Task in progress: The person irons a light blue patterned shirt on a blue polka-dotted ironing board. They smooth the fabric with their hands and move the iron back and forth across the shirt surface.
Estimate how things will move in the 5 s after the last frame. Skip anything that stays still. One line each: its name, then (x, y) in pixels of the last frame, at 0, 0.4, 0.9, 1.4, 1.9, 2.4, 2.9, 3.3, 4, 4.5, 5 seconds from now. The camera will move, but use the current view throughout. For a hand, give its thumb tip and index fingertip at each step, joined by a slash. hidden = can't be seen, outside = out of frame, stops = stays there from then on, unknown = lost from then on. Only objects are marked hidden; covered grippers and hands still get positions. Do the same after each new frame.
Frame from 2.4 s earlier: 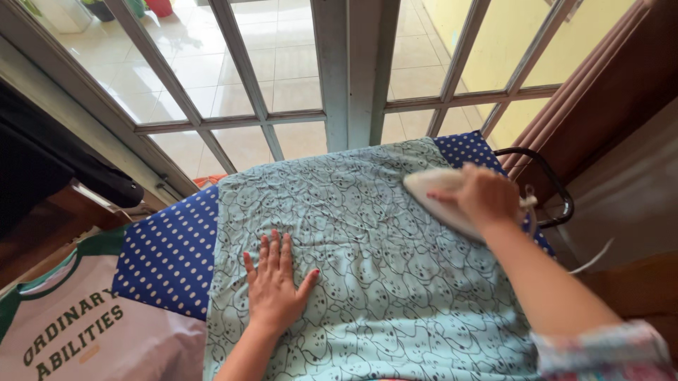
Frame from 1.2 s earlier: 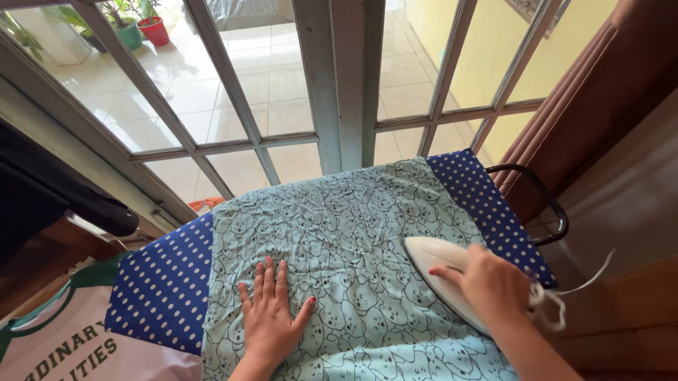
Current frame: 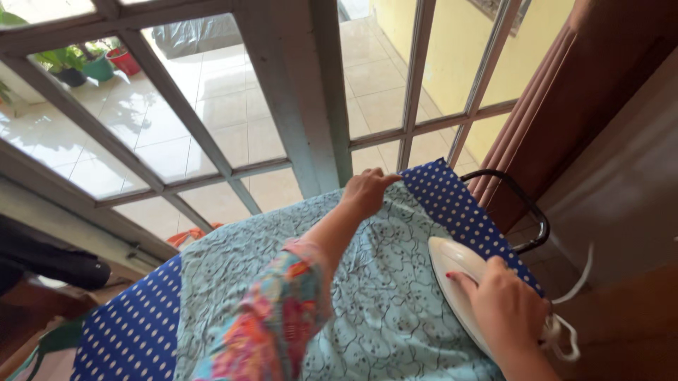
white electric iron: (475, 291) (459, 285) (406, 195) (463, 309) (416, 218) (409, 323) (378, 217) (383, 280) (375, 213) (391, 366) (390, 254)
light blue patterned shirt: (334, 296) (330, 286) (328, 323) stops
left hand: (380, 189)/(398, 180) (402, 172)/(406, 174) (347, 267)/(338, 240) (233, 340)/(203, 308) (229, 340)/(201, 309) (196, 339)/(174, 344) (183, 340)/(178, 353) (182, 342)/(178, 354) (183, 339)/(178, 351) (187, 341)/(182, 354) (179, 352)/(173, 365)
right hand: (446, 277)/(489, 285) (434, 274)/(470, 285) (385, 172)/(412, 168) (433, 282)/(468, 277) (393, 194)/(424, 188) (382, 335)/(415, 303) (347, 211)/(385, 200) (352, 285)/(387, 266) (344, 209)/(383, 195) (362, 377)/(392, 338) (356, 260)/(394, 238)

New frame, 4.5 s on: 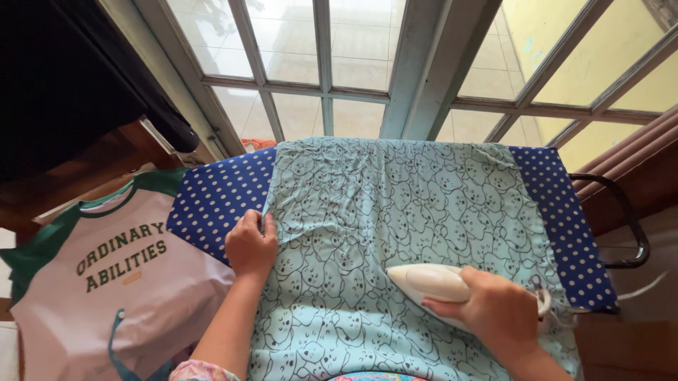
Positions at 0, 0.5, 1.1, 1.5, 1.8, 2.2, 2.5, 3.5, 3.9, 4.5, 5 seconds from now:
white electric iron: (453, 296) (478, 204) (394, 206) (388, 172) (367, 269) (337, 165) (340, 194) (273, 243) (272, 238) (381, 251) (310, 218)
left hand: (269, 215)/(261, 224) (259, 221)/(250, 230) (251, 223)/(243, 234) (250, 223)/(243, 234) (250, 223)/(245, 234) (250, 225)/(243, 236) (248, 223)/(243, 234) (198, 248)/(181, 244) (197, 252)/(180, 245) (242, 259)/(243, 256) (253, 262)/(247, 262)
right hand: (424, 294)/(460, 275) (444, 198)/(485, 192) (367, 209)/(403, 196) (359, 174)/(395, 162) (343, 279)/(375, 251) (304, 170)/(340, 153) (312, 207)/(345, 181) (244, 264)/(276, 228) (240, 255)/(273, 220) (354, 256)/(389, 232) (286, 233)/(315, 200)

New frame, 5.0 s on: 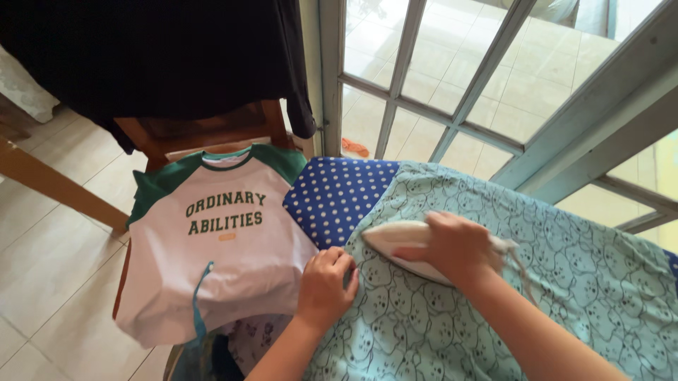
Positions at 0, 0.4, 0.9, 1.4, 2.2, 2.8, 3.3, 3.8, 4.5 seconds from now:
white electric iron: (424, 251) (434, 168) (406, 180) (390, 185) (414, 189) (505, 284) (444, 167) (594, 235) (463, 184)
left hand: (356, 272)/(351, 270) (354, 267)/(349, 266) (355, 268)/(350, 262) (354, 268)/(348, 267) (344, 258)/(343, 260) (419, 234)/(394, 193) (412, 236)/(381, 189) stops
right hand: (396, 256)/(434, 234) (425, 196)/(427, 159) (401, 216)/(399, 177) (385, 223)/(381, 183) (390, 209)/(413, 184) (466, 274)/(511, 269) (408, 155)/(445, 155) (558, 213)/(608, 223) (424, 170)/(464, 172)

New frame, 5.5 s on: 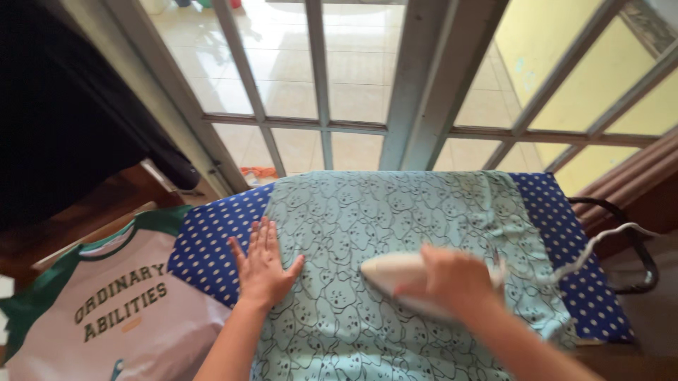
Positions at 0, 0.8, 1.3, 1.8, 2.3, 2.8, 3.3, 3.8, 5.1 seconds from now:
white electric iron: (424, 284) (503, 225) (584, 298) (629, 245) (629, 246) (629, 246) (629, 246) (625, 245) (474, 282)
light blue patterned shirt: (403, 275) (403, 275) (403, 275) (403, 275) (399, 280) (417, 296) (404, 284) stops
left hand: (302, 257)/(268, 223) (346, 257)/(313, 225) (341, 255)/(316, 225) (284, 249)/(270, 229) (263, 242)/(251, 245) (246, 320)/(248, 301) (262, 380)/(253, 352) (340, 313)/(312, 270) (308, 289)/(276, 256)
right hand: (399, 288)/(434, 263) (468, 210)/(508, 216) (554, 266)/(597, 279) (605, 212)/(643, 219) (536, 234)/(565, 238) (616, 319)/(614, 312) (633, 358)/(645, 346) (611, 218)/(637, 220) (442, 282)/(479, 264)

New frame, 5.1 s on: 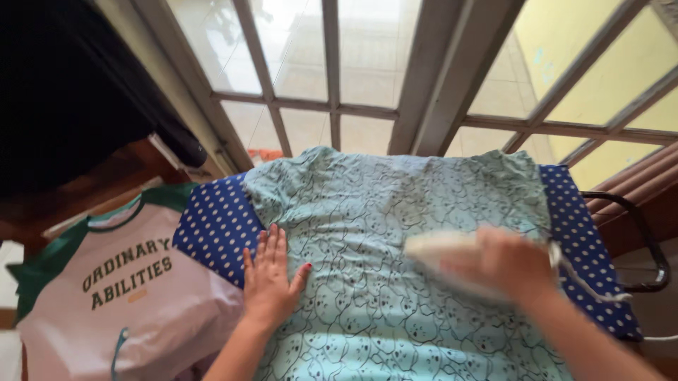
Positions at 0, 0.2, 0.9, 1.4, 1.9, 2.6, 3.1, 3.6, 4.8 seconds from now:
white electric iron: (475, 265) (426, 312) (360, 306) (314, 217) (283, 242) (281, 241) (286, 267) (389, 276) (316, 177)
left hand: (309, 264)/(279, 230) (292, 277)/(264, 246) (273, 317)/(266, 308) (261, 316)/(264, 323) (263, 318)/(265, 327) (255, 317)/(256, 325) (250, 318)/(251, 324) (282, 274)/(260, 249) (318, 271)/(260, 236)
right hand: (442, 264)/(481, 248) (399, 329)/(429, 290) (342, 317)/(374, 283) (289, 228)/(325, 204) (261, 256)/(296, 228) (254, 258)/(289, 229) (261, 282)/(296, 249) (370, 282)/(403, 256) (325, 206)/(319, 170)

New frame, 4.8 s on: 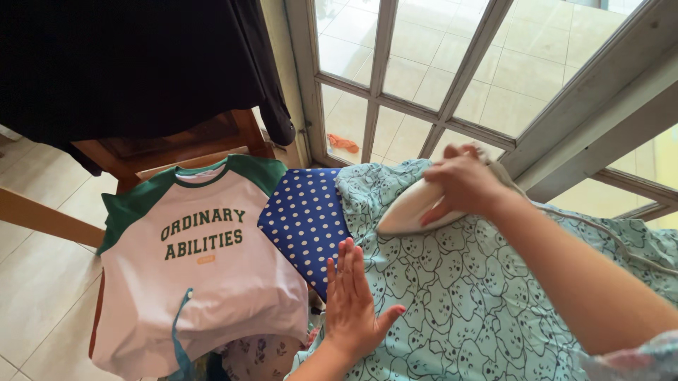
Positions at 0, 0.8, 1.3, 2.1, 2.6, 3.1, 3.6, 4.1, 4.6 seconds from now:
white electric iron: (429, 201) (458, 320) (523, 312) (518, 236) (514, 331) (587, 327) (577, 281) outside outside
light blue patterned shirt: (487, 291) (487, 291) (487, 291) (487, 291) (487, 291) (487, 291) (487, 291) (487, 291) (465, 286)
left hand: (406, 307)/(354, 247) (390, 274)/(374, 228) (429, 268)/(411, 222) (425, 267)/(408, 220) (420, 263)/(404, 224) (489, 317)/(484, 268) (497, 338)/(494, 289) (531, 317)/(521, 286) outside
right hand: (424, 233)/(427, 191) (428, 327)/(469, 303) (487, 294)/(538, 291) (489, 205)/(539, 207) (481, 321)/(526, 310) (554, 291)/(610, 305) (549, 246)/(596, 256) (606, 343)/(665, 369) (555, 374)/(610, 369)

